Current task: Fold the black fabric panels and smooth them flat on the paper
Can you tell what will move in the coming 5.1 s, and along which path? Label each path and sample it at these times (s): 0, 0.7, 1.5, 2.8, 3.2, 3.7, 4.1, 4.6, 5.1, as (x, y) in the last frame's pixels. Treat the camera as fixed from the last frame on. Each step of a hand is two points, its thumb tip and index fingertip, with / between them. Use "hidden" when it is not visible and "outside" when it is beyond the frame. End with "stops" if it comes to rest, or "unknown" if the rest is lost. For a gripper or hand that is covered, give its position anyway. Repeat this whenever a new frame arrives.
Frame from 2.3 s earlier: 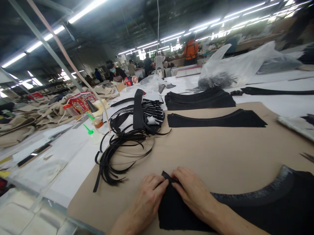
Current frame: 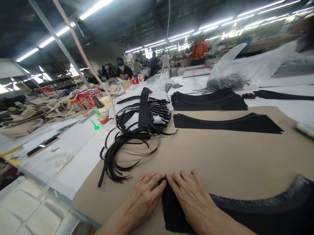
black curved fabric panel: (240, 215) (242, 220) (241, 219) (246, 221) (243, 221) (244, 222) (247, 223) (253, 226) (252, 223)
left hand: (159, 191)/(168, 183) (158, 189)/(164, 183) (172, 184)/(187, 189) (193, 199)/(202, 196) (191, 198)/(204, 203) (196, 204)/(207, 207) (196, 215)/(210, 199) (198, 212)/(207, 200) (220, 210)/(236, 210)
right hand: (187, 200)/(168, 177) (187, 195)/(177, 172) (189, 194)/(185, 192) (210, 206)/(204, 197) (221, 206)/(215, 204) (222, 207)/(218, 213) (224, 211)/(217, 213) (237, 215)/(227, 199) (247, 217)/(241, 210)

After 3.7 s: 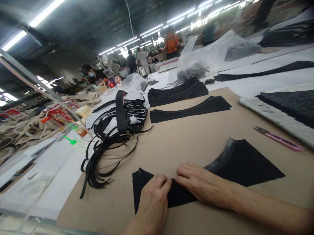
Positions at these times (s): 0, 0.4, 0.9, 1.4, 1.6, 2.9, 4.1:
black curved fabric panel: (197, 187) (198, 186) (201, 187) (202, 186) (203, 186) (204, 186) (207, 198)
left hand: (163, 185)/(173, 184) (162, 194)/(174, 178) (164, 191)/(170, 179) (182, 184)/(192, 180) (182, 183)/(195, 177) (192, 191)/(198, 178) (194, 193)/(200, 182)
right hand: (182, 181)/(180, 186) (183, 183)/(180, 187) (191, 184)/(184, 173) (198, 182)/(195, 178) (201, 179)/(197, 179) (215, 175)/(208, 177) (223, 193)/(218, 186)

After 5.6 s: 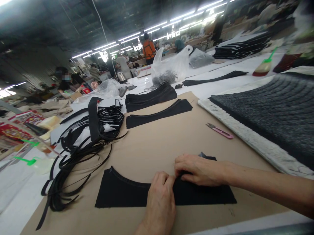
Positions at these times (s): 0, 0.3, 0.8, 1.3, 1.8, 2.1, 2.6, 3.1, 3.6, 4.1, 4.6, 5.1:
black curved fabric panel: (166, 194) (166, 193) (165, 194) (166, 193) (167, 194) (166, 195) (171, 188) (170, 187) (169, 187) (168, 186) stops
left hand: (167, 185)/(179, 179) (170, 195)/(178, 179) (170, 196)/(178, 178) (171, 194)/(179, 179) (174, 195)/(185, 176) (172, 191)/(180, 177) (181, 179)/(185, 172) (191, 171)/(201, 166) (192, 184)/(197, 167) (196, 170)/(202, 162) (199, 173)/(205, 162) (198, 171)/(205, 158)
right hand: (184, 178)/(181, 180) (186, 178)/(185, 182) (190, 177)/(191, 180) (194, 179)/(193, 177) (196, 178)/(194, 177) (196, 179)/(193, 176) (198, 177)/(191, 168) (206, 166)/(200, 163) (211, 163)/(208, 167) (211, 163)/(208, 160) (214, 160)/(211, 160) (219, 156)/(212, 159)

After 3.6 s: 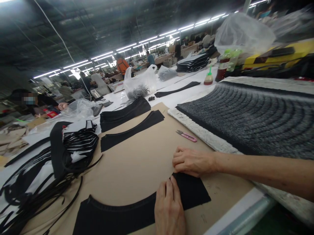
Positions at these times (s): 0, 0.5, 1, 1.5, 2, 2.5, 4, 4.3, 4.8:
black curved fabric panel: (146, 211) (144, 211) (145, 209) (145, 208) (145, 207) (149, 203) (145, 206) (144, 210) (141, 214)
left hand: (171, 198)/(173, 178) (170, 183)/(175, 172) (173, 185)/(179, 171) (172, 183)/(178, 167) (175, 183)/(179, 167) (176, 183)/(180, 166) (177, 184)/(179, 166) (173, 185)/(176, 166) (165, 187)/(165, 169)
right hand: (180, 172)/(180, 176) (181, 171)/(178, 168) (183, 167)/(182, 167) (186, 163)/(181, 167) (191, 160)/(180, 165) (190, 167)/(180, 168) (204, 172)/(180, 158) (203, 167)/(183, 156) (200, 175)/(177, 164)

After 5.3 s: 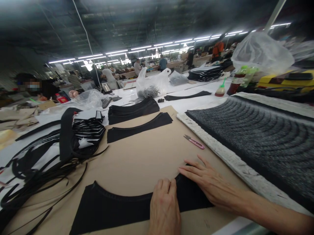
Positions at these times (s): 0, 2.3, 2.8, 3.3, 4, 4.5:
black curved fabric panel: (143, 210) (138, 208) (135, 209) (143, 147) (137, 126) (152, 124)
left hand: (169, 193)/(176, 181) (115, 209)/(113, 185) (91, 194)/(89, 187) (104, 144)/(101, 143) (130, 137)/(133, 131) unknown

